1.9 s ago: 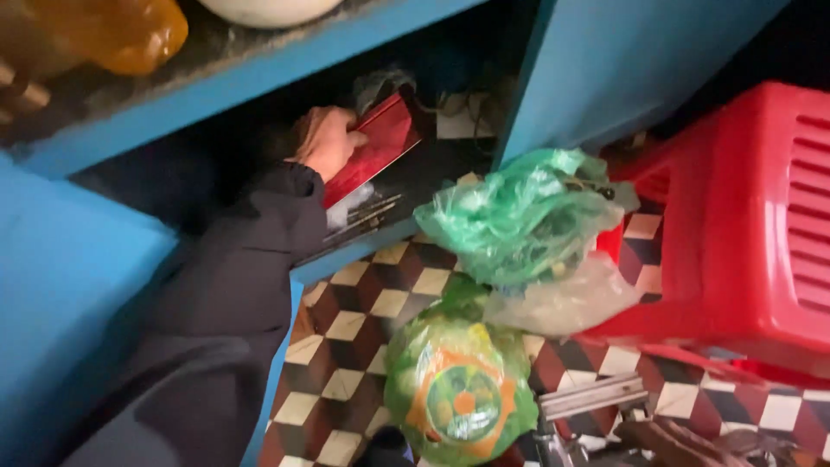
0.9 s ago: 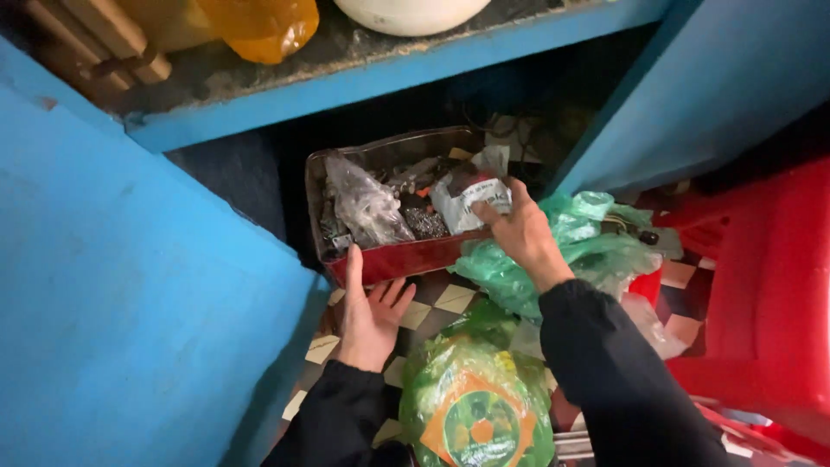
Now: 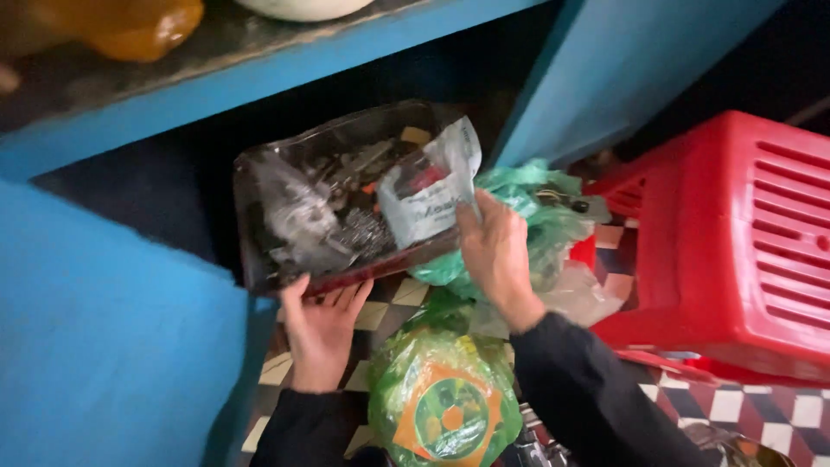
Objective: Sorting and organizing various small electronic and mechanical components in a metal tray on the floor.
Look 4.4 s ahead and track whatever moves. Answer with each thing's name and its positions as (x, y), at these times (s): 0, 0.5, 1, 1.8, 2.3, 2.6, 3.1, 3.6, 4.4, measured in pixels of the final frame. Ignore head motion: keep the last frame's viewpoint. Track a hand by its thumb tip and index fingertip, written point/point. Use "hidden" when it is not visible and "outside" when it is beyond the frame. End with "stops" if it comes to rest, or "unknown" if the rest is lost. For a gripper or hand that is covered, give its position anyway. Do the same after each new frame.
red rectangular metal tin: (353, 197) (479, 256) outside outside outside outside outside stops
clear plastic bag of metal parts: (296, 214) (493, 290) hidden outside outside outside outside outside outside
light blue iMask pouch: (429, 185) outside hidden outside outside outside stops
steel wool clump: (367, 233) (457, 342) (780, 435) outside outside outside outside stops
left hand: (305, 278)/(320, 283) (418, 401)/(435, 306) outside outside outside outside outside outside outside
right hand: (466, 216)/(459, 204) (738, 327)/(664, 279) outside outside outside outside outside outside outside

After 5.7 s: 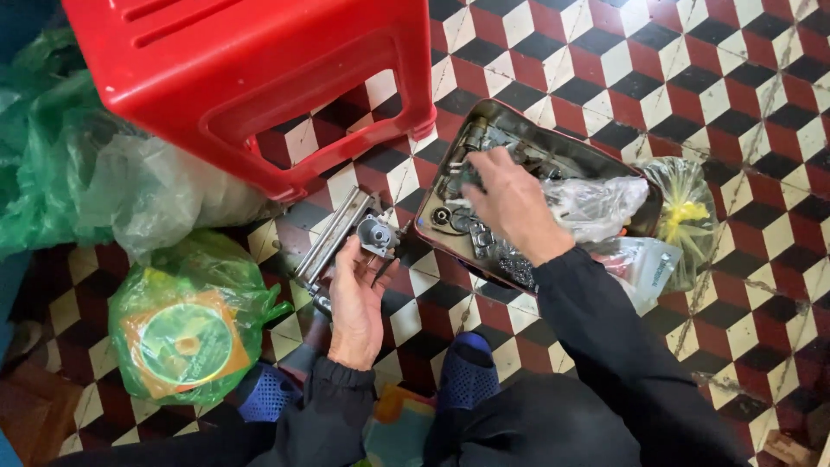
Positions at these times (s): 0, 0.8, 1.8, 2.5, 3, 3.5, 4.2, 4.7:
silver cup-shaped metal housing: (376, 235) (376, 237) (417, 231) (422, 225) (421, 224) (451, 213) stops
grey metal gearbox with white gear: hidden (486, 198) (524, 185) (520, 193) (513, 201) (546, 204) (529, 219) (521, 210)
left hand: (350, 234)/(370, 234) (347, 236)/(367, 235) (399, 242)/(406, 238) (398, 241)/(411, 241) (395, 232)/(416, 241) (460, 236)/(443, 215) (506, 259)/(505, 227) (500, 248)/(495, 227)
right hand: (468, 190)/(468, 158) (477, 209)/(479, 189) (546, 191)/(553, 172) (548, 200)/(551, 189) (539, 206)/(540, 199) (582, 209)/(574, 209) (565, 213)/(550, 218) (555, 216)/(544, 223)

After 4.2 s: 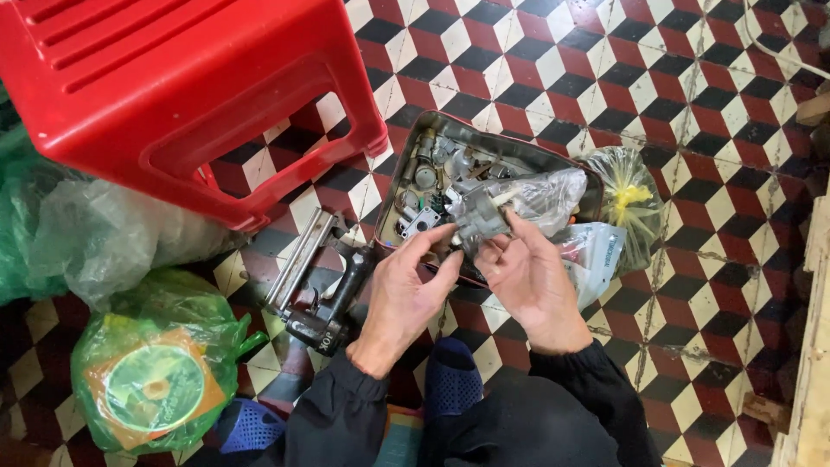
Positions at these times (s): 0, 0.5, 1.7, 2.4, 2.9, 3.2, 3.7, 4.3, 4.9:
clear plastic bag of metal parts: (534, 201) (534, 201) (534, 201) (534, 201) (534, 201) (534, 201) (534, 201) (484, 210) (455, 208)
grey metal gearbox with white gear: (480, 218) (470, 210) (438, 226) (320, 268) (324, 266) (326, 266) (334, 267) (342, 264) (338, 271)
left hand: (461, 259)/(457, 228) (455, 249)/(448, 230) (414, 228)/(423, 204) (342, 276)/(312, 244) (343, 273)/(318, 245) (346, 272)/(322, 244) (353, 275)/(329, 246) stops
right hand: (513, 209)/(501, 215) (503, 212)/(493, 220) (462, 229)/(460, 211) (439, 190)/(436, 171) (420, 190)/(425, 166) (424, 193)/(425, 169) (438, 165)/(439, 138) (485, 235)/(496, 207) (506, 206)/(483, 178)

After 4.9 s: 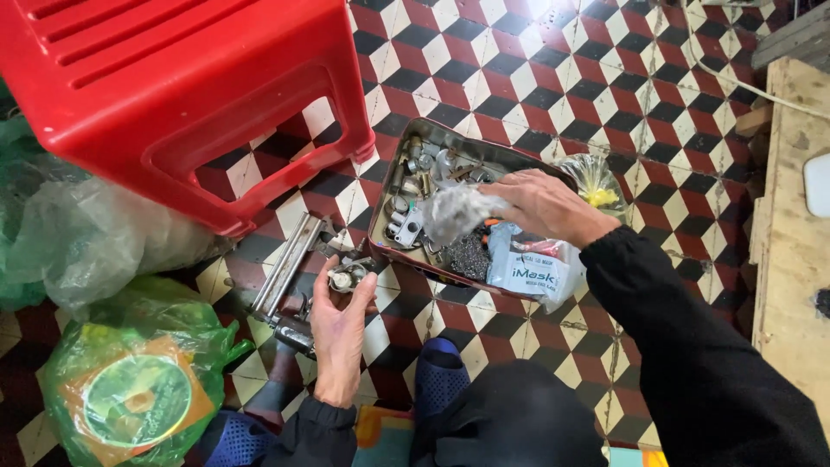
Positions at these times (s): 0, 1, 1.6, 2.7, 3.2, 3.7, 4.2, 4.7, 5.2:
clear plastic bag of metal parts: (460, 211) (504, 180) (509, 195) (543, 219) (544, 220) (501, 201) (427, 176) (428, 173) (422, 171)
grey metal gearbox with white gear: (346, 276) (350, 280) (353, 279) (356, 281) (357, 279) (361, 279) (361, 278) (370, 276) (361, 279)
left hand: (370, 281)/(340, 255) (371, 283)/(342, 261) (375, 282)/(350, 260) (380, 285)/(350, 261) (380, 283)/(351, 259) (381, 283)/(355, 259) (379, 283)/(355, 263) (386, 283)/(363, 263) (379, 285)/(356, 265)
right hand: (502, 211)/(480, 185) (542, 168)/(522, 179) (537, 193)/(510, 203) (556, 243)/(509, 237) (562, 236)/(509, 235) (498, 216)/(472, 218) (413, 208)/(420, 197) (414, 198)/(412, 194) (539, 223)/(551, 202)

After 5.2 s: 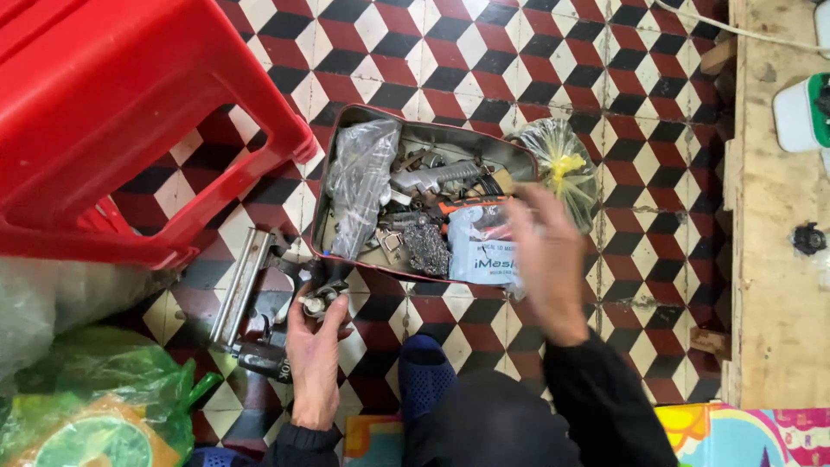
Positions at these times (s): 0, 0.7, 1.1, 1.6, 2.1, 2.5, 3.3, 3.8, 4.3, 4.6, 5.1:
light blue iMask pouch: (493, 244) (517, 240) (575, 200) (559, 185) (451, 218) (438, 225) (420, 224) (266, 166) (269, 194) (329, 173) (373, 174)
grey metal gearbox with white gear: (319, 301) (322, 298) (329, 301) (358, 317) hidden hidden hidden (379, 324) stops
steel wool clump: (427, 248) (427, 248) (427, 248) (427, 248) (427, 248) (427, 248) (427, 248) (427, 248) (425, 245) (461, 163) (441, 151)
left hand: (341, 302)/(317, 282) (344, 301)/(320, 281) (349, 306)/(321, 284) (378, 329)/(341, 315) (446, 264)/(432, 249) (437, 257)/(418, 242) (409, 263)/(338, 185) (333, 165)/(272, 164) (323, 205)/(274, 194) (380, 196)/(330, 183) (382, 184)/(322, 156)
right hand: (501, 214)/(512, 188) (568, 241)/(572, 238) (634, 197)/(638, 206) (613, 177)/(620, 185) (525, 175)/(532, 180) (503, 199)/(505, 195) (445, 184)/(451, 191) (497, 184)/(478, 168) (442, 245)/(435, 217) (469, 173)/(478, 139) (466, 228)/(451, 221)

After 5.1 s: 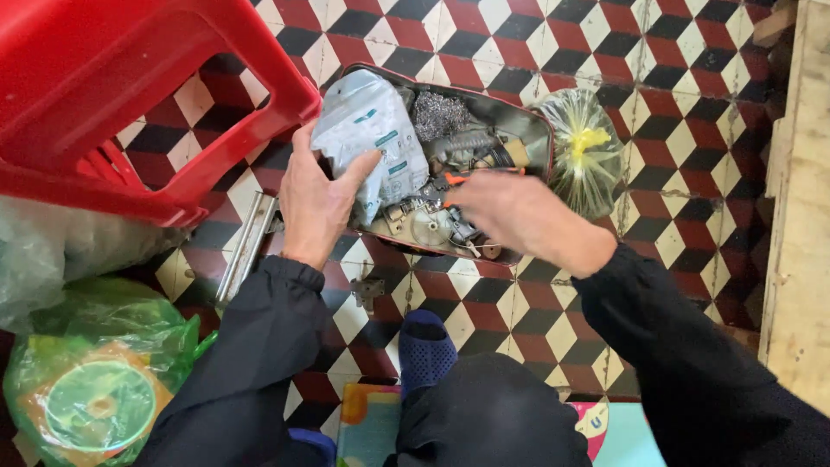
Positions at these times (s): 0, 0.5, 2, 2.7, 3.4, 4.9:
light blue iMask pouch: (370, 140) (372, 144) (391, 134) (380, 148) stops
dark rounded gearbox with white shaft: (432, 227) (432, 227) (436, 205) (440, 220) stops
left hand: (379, 152)/(322, 120) (376, 150)/(329, 126) (444, 223)/(426, 190) (448, 244)/(428, 188) (446, 244)/(419, 191) (442, 241)/(415, 197)
right hand: (467, 205)/(453, 196) (477, 237)/(466, 217) (494, 181)/(487, 172) (465, 228)/(467, 196) (455, 233)/(464, 209) (477, 230)/(470, 215)

